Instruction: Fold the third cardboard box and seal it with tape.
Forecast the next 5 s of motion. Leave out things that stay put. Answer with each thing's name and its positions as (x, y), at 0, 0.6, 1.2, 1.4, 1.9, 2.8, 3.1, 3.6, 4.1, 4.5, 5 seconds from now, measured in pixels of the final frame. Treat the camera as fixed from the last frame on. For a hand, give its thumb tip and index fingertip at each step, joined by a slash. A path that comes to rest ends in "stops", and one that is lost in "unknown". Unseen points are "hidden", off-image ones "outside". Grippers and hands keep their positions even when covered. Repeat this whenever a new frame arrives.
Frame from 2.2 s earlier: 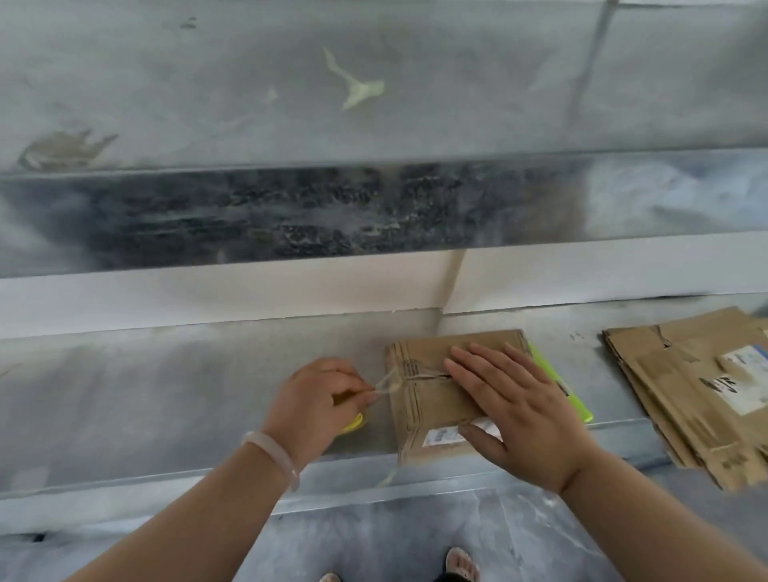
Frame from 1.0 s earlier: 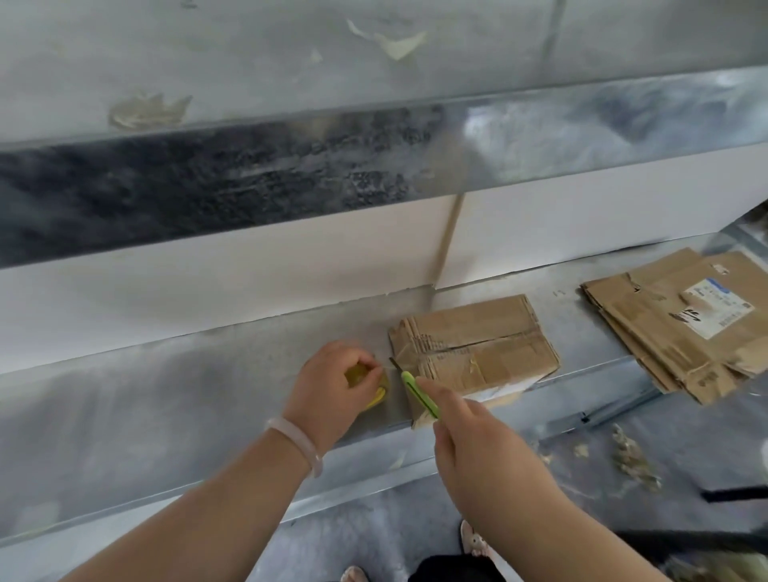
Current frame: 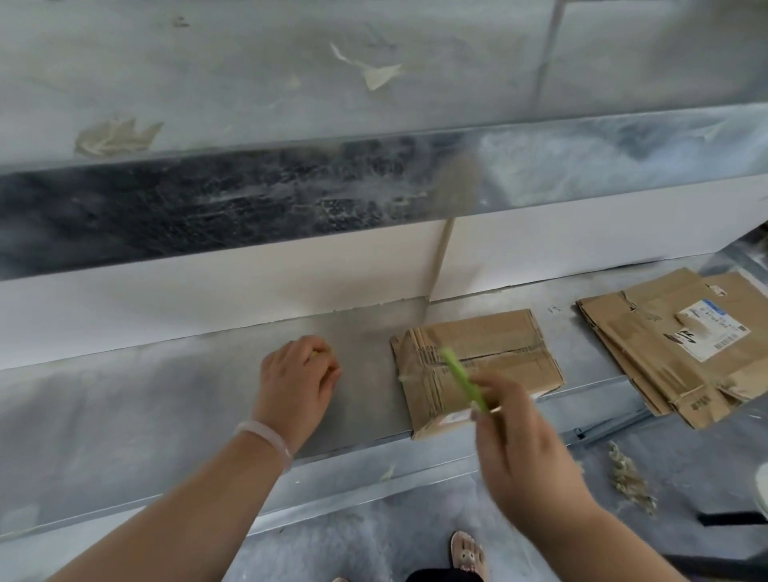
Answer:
small brown cardboard box: (478, 364) (478, 364) (471, 365) (469, 367) (474, 367) (461, 334) stops
yellowish roll of clear tape: (337, 391) (314, 383) (314, 383) (314, 383) (314, 383) (311, 384) (374, 351) (407, 336) (425, 348) (402, 347) (418, 358)
green utility knife: (466, 382) (577, 339) (661, 332) stops
left hand: (337, 369)/(332, 375) (373, 371)/(372, 344) (457, 334)/(419, 336) (432, 340)/(401, 329) (435, 360)/(418, 337) (331, 439)/(328, 413) (392, 378)/(388, 364) (443, 344)/(418, 334) (461, 352)/(438, 361) (472, 349)/(408, 357) (481, 371)/(412, 368)
right hand: (480, 413)/(469, 386) (566, 346)/(555, 319) (494, 322)/(519, 313) (515, 320)/(508, 315) (516, 336)/(498, 318) (504, 388)/(479, 321) (443, 358)/(424, 297) (451, 318)/(453, 327) (469, 298)/(470, 312) (495, 314)/(510, 306) (549, 311)/(561, 313)

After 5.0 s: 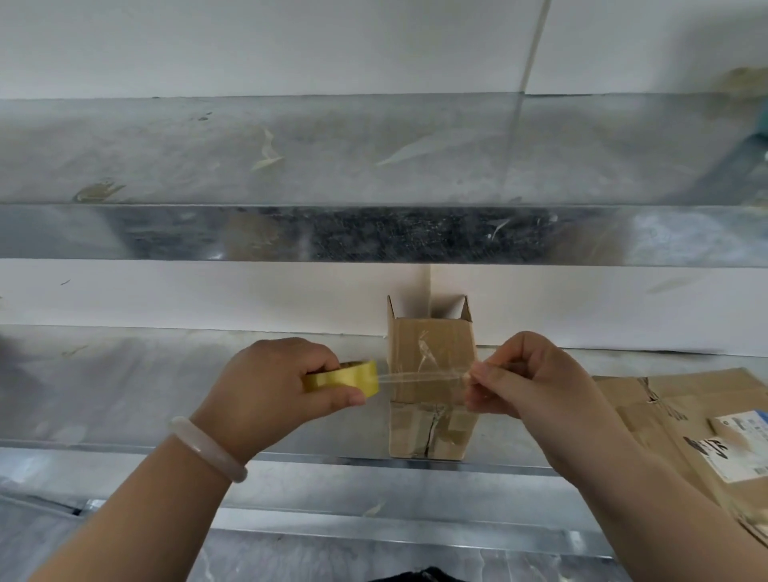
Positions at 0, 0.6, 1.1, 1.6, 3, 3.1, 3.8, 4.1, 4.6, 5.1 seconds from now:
yellowish roll of clear tape: (343, 379) (350, 389) (364, 397) (368, 396) (346, 400) (345, 398) (349, 402) (346, 405) (340, 408) (341, 411)
green utility knife: (520, 398) (520, 398) (520, 398) (520, 398) (520, 398) (520, 398) (520, 398) (481, 393) (216, 402) (315, 409)
left hand: (363, 397)/(334, 386) (388, 397)/(343, 394) (396, 400)/(359, 402) (393, 399)/(362, 406) (381, 423)/(373, 382) (376, 424)/(372, 377) (364, 395)/(368, 403) (359, 391)/(367, 398) (362, 400)/(359, 400) (361, 399)/(360, 402)
right hand: (474, 366)/(487, 370) (496, 393)/(503, 398) (481, 403)/(473, 401) (516, 383)/(515, 357) (449, 406)/(435, 378) (449, 404)/(434, 377) (519, 409)/(542, 386) (532, 428)/(529, 438) (371, 448)/(374, 402) (370, 478)/(366, 418)

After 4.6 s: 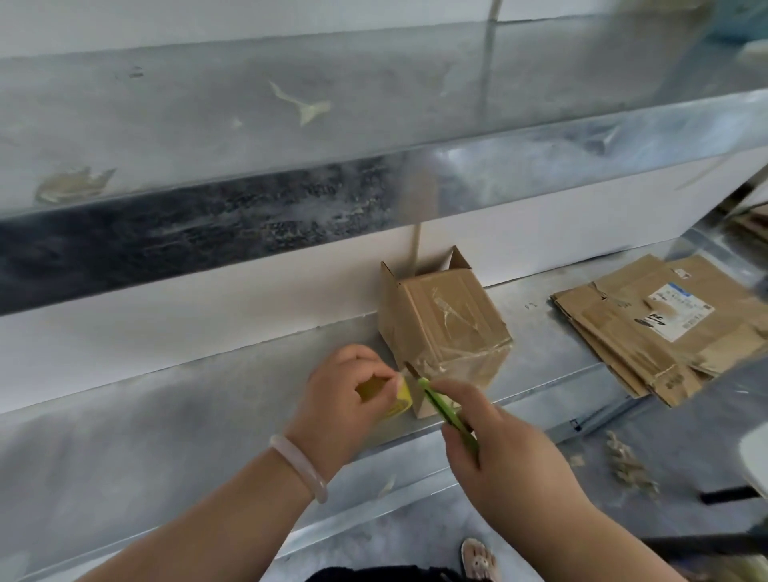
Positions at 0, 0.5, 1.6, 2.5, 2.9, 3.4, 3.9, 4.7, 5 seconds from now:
small brown cardboard box: (444, 328) (444, 328) (444, 328) (477, 309) (480, 308) (483, 314) (506, 294) (448, 311) (448, 311)
yellowish roll of clear tape: (385, 395) (384, 397) (330, 391) (350, 393) (350, 393) (350, 393) (350, 393) (331, 398) (330, 381)
green utility knife: (446, 410) (415, 397) (518, 343) (541, 355) stops
left hand: (402, 378)/(397, 380) (398, 378)/(397, 382) (368, 422)/(363, 418) (449, 333)/(429, 304) (435, 335)/(423, 304) (411, 339)/(413, 325) (424, 392)/(438, 387) (337, 425)/(335, 418) (343, 400)/(335, 391)
right hand: (444, 419)/(435, 372) (432, 450)/(410, 395) (536, 366)/(514, 342) (494, 322)/(472, 306) (504, 325)/(483, 303) (526, 343)/(513, 321) (526, 359)/(532, 285) (469, 375)/(440, 336) (396, 379)/(372, 313)

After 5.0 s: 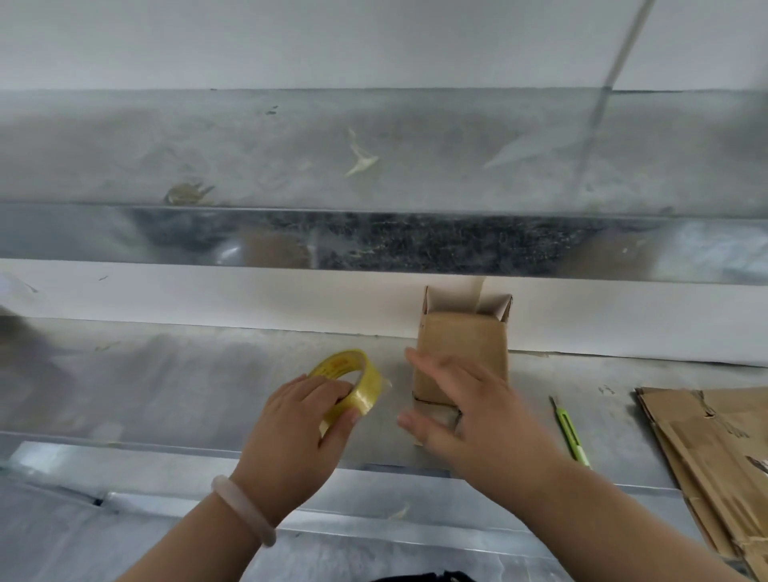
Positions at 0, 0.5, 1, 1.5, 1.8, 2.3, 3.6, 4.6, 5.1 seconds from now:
yellowish roll of clear tape: (348, 386) (363, 360) (360, 363) (366, 381) (369, 380) (386, 382) (388, 379) (374, 380) (364, 383)
left hand: (355, 407)/(354, 398) (386, 388)/(380, 369) (364, 363)/(371, 358) (377, 385)/(371, 380) (402, 397)/(380, 383) (418, 397)/(395, 380) (413, 391)/(397, 382) (396, 400)/(399, 372) (388, 401)/(396, 361)
right hand: (397, 406)/(401, 340) (404, 361)/(404, 367) (448, 339)/(437, 352) (512, 365)/(506, 376) (544, 397)/(537, 407) (543, 402)/(537, 411) (473, 401)/(467, 376) (441, 396)/(436, 365) (440, 396)/(437, 363)

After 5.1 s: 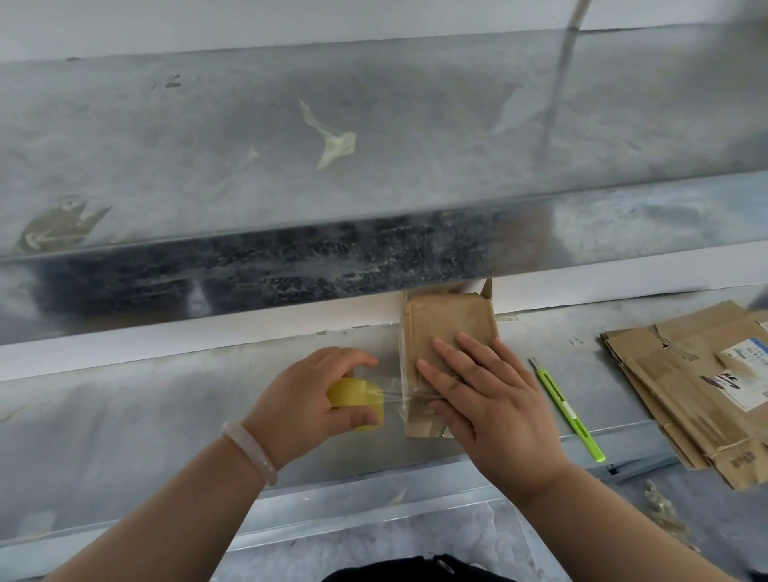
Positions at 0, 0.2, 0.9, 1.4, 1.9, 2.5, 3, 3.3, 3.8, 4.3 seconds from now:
yellowish roll of clear tape: (355, 401) (357, 404) (367, 419) (363, 416) (364, 419) (364, 420) (364, 414) (370, 417) (367, 425) (330, 375)
green utility knife: (569, 412) (569, 412) (547, 394) (429, 450) (398, 455) (407, 450) (402, 432) (403, 419) (398, 415) (431, 472)
left hand: (385, 414)/(382, 364) (380, 405)/(381, 382) (386, 403)/(385, 399) (375, 403)/(375, 402) (380, 404)/(378, 404) (375, 396)/(373, 399) (377, 396)/(375, 397) (383, 398)/(380, 402) (378, 391)/(372, 398) (337, 391)/(335, 378)
right hand: (436, 391)/(426, 357) (435, 393)/(426, 358) (543, 407)/(561, 399) (446, 482)/(425, 444) (408, 472)/(394, 422) (427, 467)/(401, 431) (412, 474)/(400, 419) (427, 501)/(411, 428) (424, 508)/(404, 426) (460, 508)/(438, 454)

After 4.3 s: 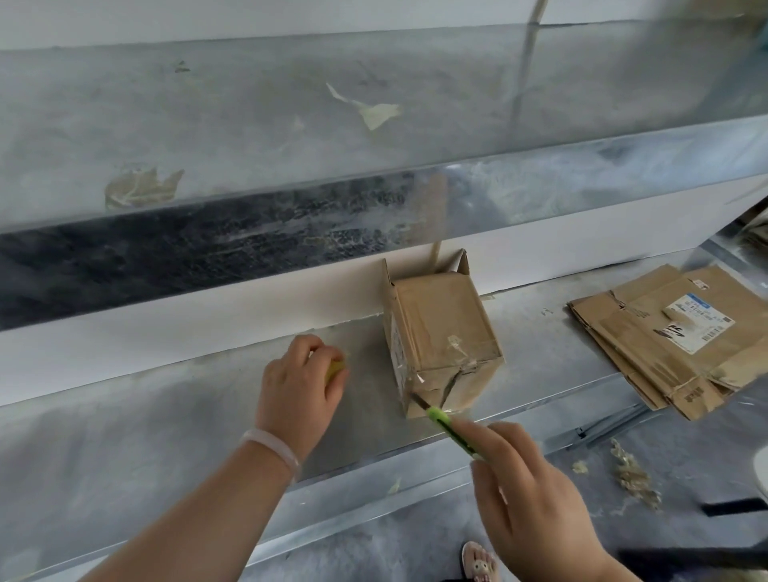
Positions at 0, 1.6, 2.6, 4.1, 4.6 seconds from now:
small brown cardboard box: (440, 334) (453, 328) (454, 331) (469, 369) (463, 379)
yellowish roll of clear tape: (329, 365) (342, 419) stops
green utility knife: (451, 430) (532, 352) (532, 352) hidden hidden
left hand: (339, 379)/(335, 367) (435, 353)/(417, 325) (469, 355)/(408, 320) (424, 362)/(415, 398) (424, 373)/(395, 338)
right hand: (477, 462)/(452, 416) (499, 334)/(476, 311) (509, 325)/(473, 330) (503, 317)/(490, 315) (490, 337)/(492, 296)

